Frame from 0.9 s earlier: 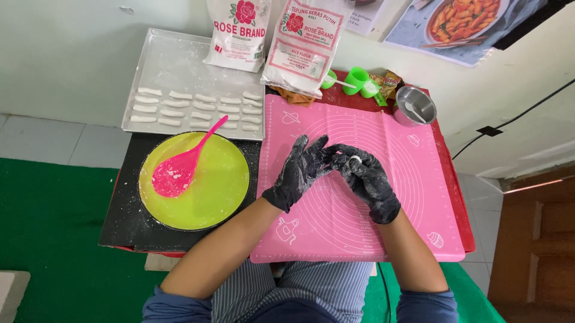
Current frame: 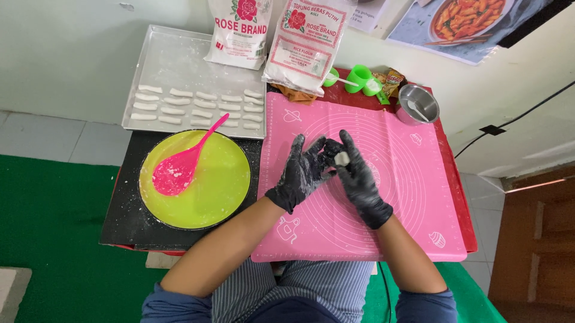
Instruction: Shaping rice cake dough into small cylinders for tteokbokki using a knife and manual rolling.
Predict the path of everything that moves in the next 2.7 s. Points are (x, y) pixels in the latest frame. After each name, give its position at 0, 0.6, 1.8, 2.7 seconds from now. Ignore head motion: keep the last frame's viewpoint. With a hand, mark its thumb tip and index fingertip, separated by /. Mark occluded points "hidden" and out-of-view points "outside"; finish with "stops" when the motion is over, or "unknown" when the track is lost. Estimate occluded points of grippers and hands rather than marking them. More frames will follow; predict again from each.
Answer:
small white dough piece: (341, 159) (312, 174) hidden (304, 168)
left hand: (299, 137)/(325, 139) (294, 138)/(319, 139) (291, 133)/(325, 142) (285, 134)/(318, 133)
right hand: (338, 162)/(344, 132) (321, 178)/(329, 150) (419, 113)/(433, 110) (428, 111)/(437, 110)

